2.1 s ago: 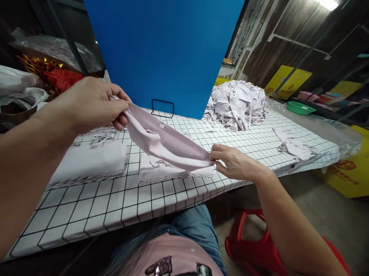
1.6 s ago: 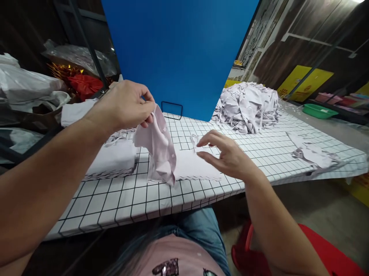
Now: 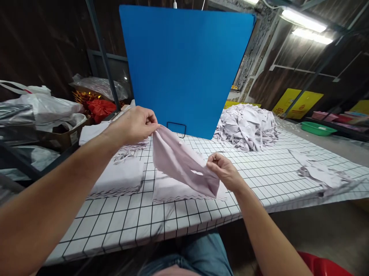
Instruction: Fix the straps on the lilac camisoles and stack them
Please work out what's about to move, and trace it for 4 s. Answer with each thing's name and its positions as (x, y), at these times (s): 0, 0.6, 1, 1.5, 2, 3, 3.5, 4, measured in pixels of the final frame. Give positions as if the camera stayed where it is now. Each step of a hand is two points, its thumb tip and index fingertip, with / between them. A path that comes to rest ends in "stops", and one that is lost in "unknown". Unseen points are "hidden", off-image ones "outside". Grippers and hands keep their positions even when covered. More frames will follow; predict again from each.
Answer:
lilac camisole: (183, 163) (189, 163) (191, 165) (191, 143) (189, 119) (186, 175) (189, 182) (186, 183)
left hand: (162, 129)/(157, 131) (156, 136)/(151, 138) (155, 153)/(151, 152) (144, 131)/(145, 129) (159, 107)/(157, 106) (163, 174)/(157, 175) (161, 189)/(154, 189) (159, 185)/(156, 181)
right hand: (207, 163)/(209, 165) (228, 167)/(233, 169) (231, 157)/(229, 158) (238, 143)/(239, 144) (228, 117)/(227, 118) (216, 177)/(221, 181) (227, 187)/(230, 190) (214, 190)/(212, 185)

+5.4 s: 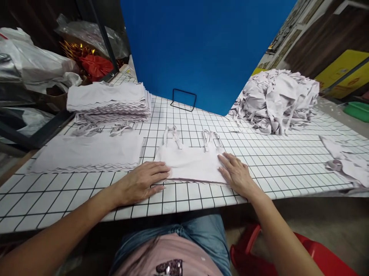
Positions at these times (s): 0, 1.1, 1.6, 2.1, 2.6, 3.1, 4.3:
lilac camisole: (191, 163) (187, 162) (187, 166) (189, 164) (184, 165) (184, 162) (194, 157)
left hand: (163, 185)/(172, 176) (182, 179)/(193, 164) (169, 174)/(185, 165) (171, 177)/(178, 173) (177, 160)/(178, 165) (175, 144)/(181, 147) (195, 131)/(199, 127)
right hand: (221, 168)/(218, 157) (178, 115)/(180, 116) (187, 151)/(189, 153) (196, 175)/(193, 171) (190, 161)/(191, 162) (196, 146)/(198, 149) (211, 141)/(214, 134)

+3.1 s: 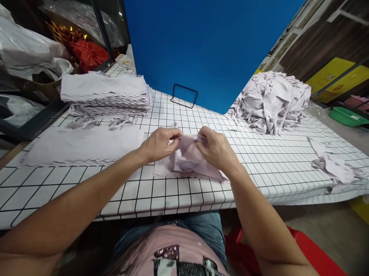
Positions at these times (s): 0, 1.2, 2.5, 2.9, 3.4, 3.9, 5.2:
lilac camisole: (188, 157) (202, 152) (205, 152) (194, 132) (195, 129) (197, 130) (191, 159)
left hand: (180, 140)/(185, 143) (205, 127)/(208, 123) (184, 140)/(184, 138) (136, 116)/(141, 119) (136, 116)/(146, 117) (149, 126)/(151, 126) (184, 146)/(178, 145)
right hand: (201, 142)/(203, 145) (219, 137)/(221, 130) (244, 119)/(238, 117) (258, 126)/(247, 126) (259, 140)/(257, 142) (249, 139)/(252, 139) (203, 149)/(200, 151)

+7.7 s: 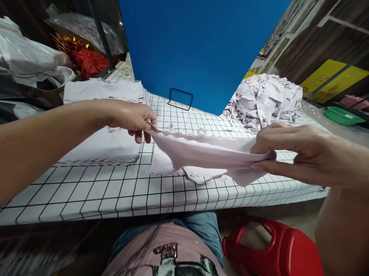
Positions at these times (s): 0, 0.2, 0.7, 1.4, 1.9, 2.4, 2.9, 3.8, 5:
lilac camisole: (208, 155) (205, 152) (219, 132) (220, 113) (202, 106) (158, 115) (202, 102) (185, 106) (187, 157)
left hand: (160, 137)/(154, 136) (163, 125)/(157, 126) (146, 77)/(146, 85) (172, 82)/(169, 88) (167, 71)/(161, 75) (192, 34)/(194, 45) (248, 1)/(233, 18) (205, 8)/(192, 20) (160, 155)/(151, 160)

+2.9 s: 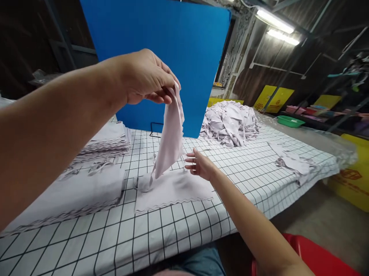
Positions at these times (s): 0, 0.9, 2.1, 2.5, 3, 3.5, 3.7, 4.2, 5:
lilac camisole: (170, 138) (160, 141) (172, 184) stops
left hand: (181, 85)/(176, 90) (158, 88)/(153, 90) (145, 189)/(136, 196) (147, 194)/(139, 193) (144, 192)/(137, 195) (145, 195)/(146, 182) (143, 195)/(144, 183) (142, 196)/(143, 183) (193, 175)/(194, 169)
right hand: (193, 147)/(188, 155) (163, 170)/(161, 176) (203, 184)/(209, 185) (212, 185)/(215, 190) (207, 174)/(208, 177) (202, 183)/(203, 174) (198, 188)/(198, 177) (197, 185)/(198, 175) (191, 157)/(195, 158)

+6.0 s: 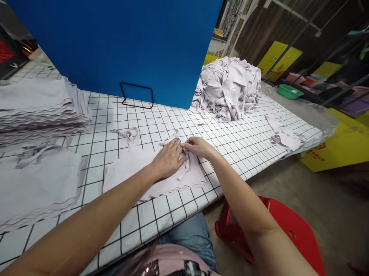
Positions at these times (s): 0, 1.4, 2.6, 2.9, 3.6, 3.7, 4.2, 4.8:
lilac camisole: (155, 170) (157, 173) (160, 175) stops
left hand: (186, 158)/(183, 146) (185, 153)/(186, 146) (171, 157)/(166, 157) (170, 158)/(167, 161) stops
right hand: (183, 144)/(187, 147) (186, 141)/(187, 144) (172, 148)/(172, 150) (169, 154)/(169, 154) (170, 156)/(170, 157) stops

